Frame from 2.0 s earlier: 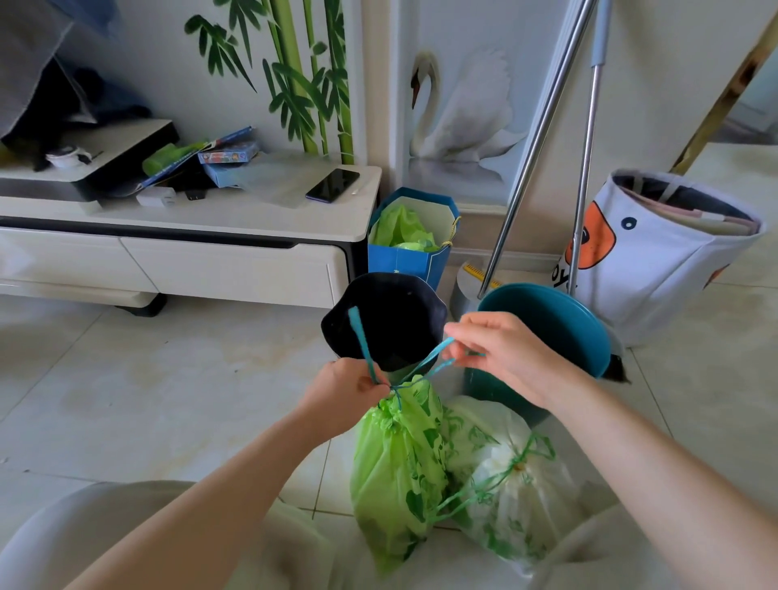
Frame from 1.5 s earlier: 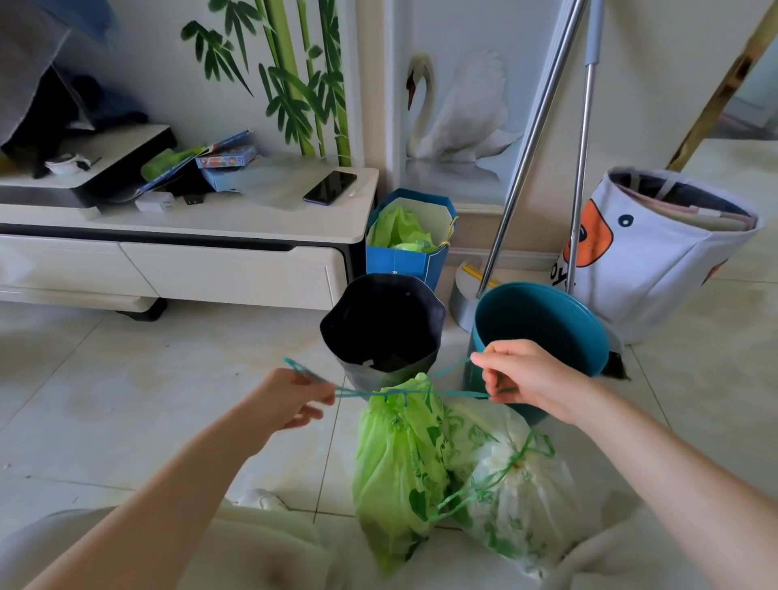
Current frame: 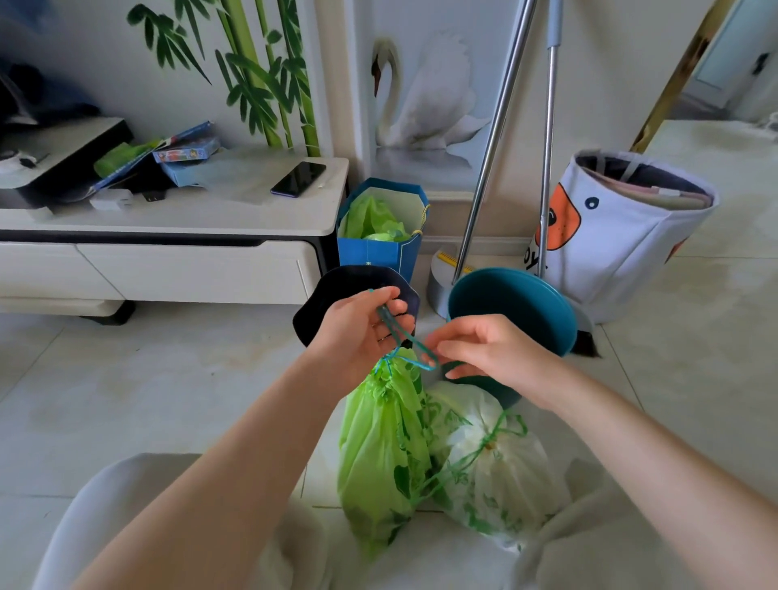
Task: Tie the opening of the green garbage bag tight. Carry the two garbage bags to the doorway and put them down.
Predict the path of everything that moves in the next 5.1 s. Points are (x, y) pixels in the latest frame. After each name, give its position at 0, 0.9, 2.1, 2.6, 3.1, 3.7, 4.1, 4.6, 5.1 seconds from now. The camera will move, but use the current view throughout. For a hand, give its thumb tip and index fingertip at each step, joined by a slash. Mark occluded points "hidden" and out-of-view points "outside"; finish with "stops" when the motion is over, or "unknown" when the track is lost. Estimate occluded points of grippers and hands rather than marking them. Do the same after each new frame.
green garbage bag: (382, 448) (383, 455) (395, 478) (516, 517) outside outside outside hidden hidden
white garbage bag with green print: (492, 462) (492, 471) (506, 488) (656, 534) outside outside outside hidden hidden
left hand: (394, 290)/(403, 293) (408, 309)/(418, 299) (455, 315)/(468, 326) (634, 322)/(626, 335) outside outside outside unknown
right hand: (439, 348)/(425, 348) (471, 406)/(491, 439) (525, 399)/(532, 408) (749, 372)/(771, 392) outside outside outside unknown

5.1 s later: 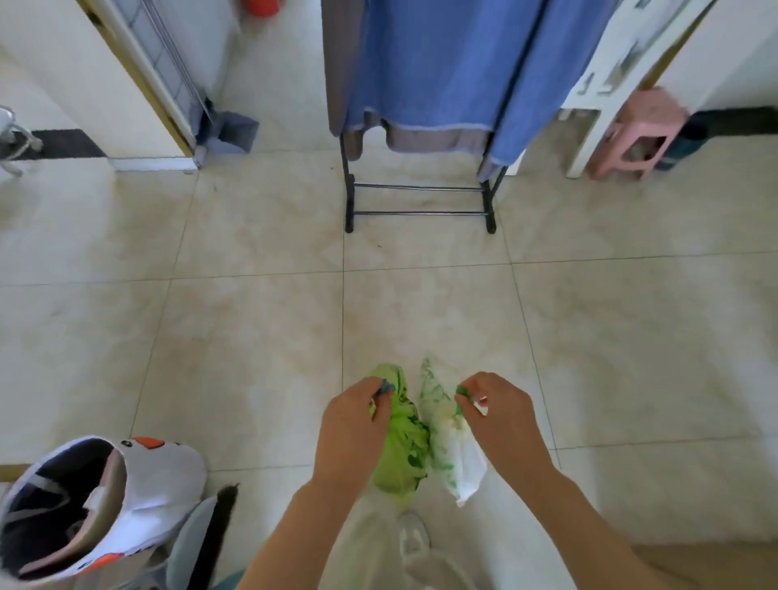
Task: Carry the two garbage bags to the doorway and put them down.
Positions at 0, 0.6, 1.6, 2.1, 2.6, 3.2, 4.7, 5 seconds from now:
green garbage bag: (400, 438) (496, 259) outside outside outside outside outside outside
white garbage bag with green print: (451, 438) (549, 308) outside outside outside outside outside outside
left hand: (387, 390)/(392, 398) (541, 286)/(538, 287) outside outside outside outside outside outside
right hand: (460, 398)/(460, 400) (623, 307)/(619, 303) outside outside outside outside outside outside

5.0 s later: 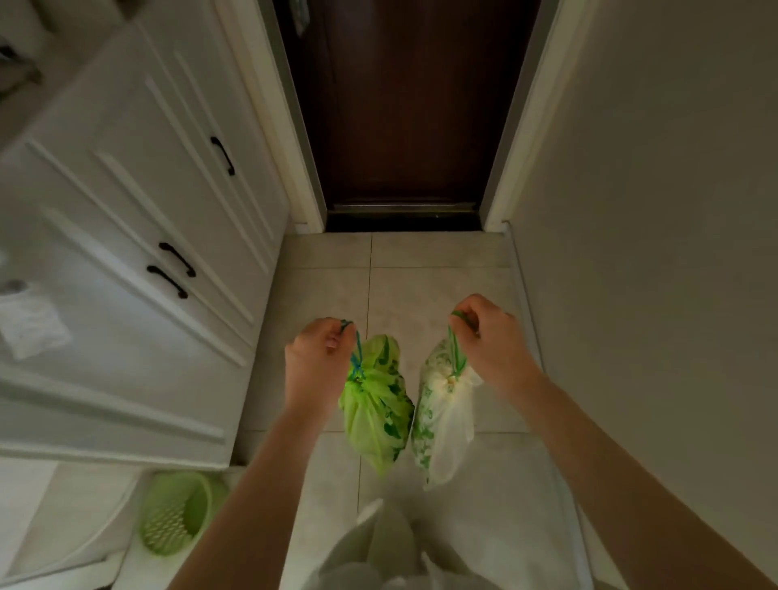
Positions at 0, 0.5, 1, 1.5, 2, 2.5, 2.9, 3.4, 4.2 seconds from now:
green garbage bag: (377, 405) (369, 225) (363, 149) (341, 121) (319, 118) (320, 135) (322, 149) (331, 168) (320, 166)
white garbage bag with green print: (444, 410) (418, 220) (403, 146) (375, 107) (345, 101) (336, 115) (337, 139) (343, 159) (331, 150)
left hand: (346, 325)/(340, 345) (353, 185)/(352, 194) (339, 126)/(343, 134) (316, 105)/(318, 111) (310, 115)/(311, 119) (309, 137)/(309, 138) (318, 154)/(317, 154) (326, 170)/(328, 174) (306, 163)/(308, 166)
right hand: (454, 315)/(455, 322) (434, 176)/(436, 177) (408, 111)/(409, 114) (370, 81)/(372, 84) (351, 82)/(353, 86) (342, 109)/(342, 111) (347, 135)/(346, 135) (354, 150)/(351, 152) (328, 134)/(326, 134)

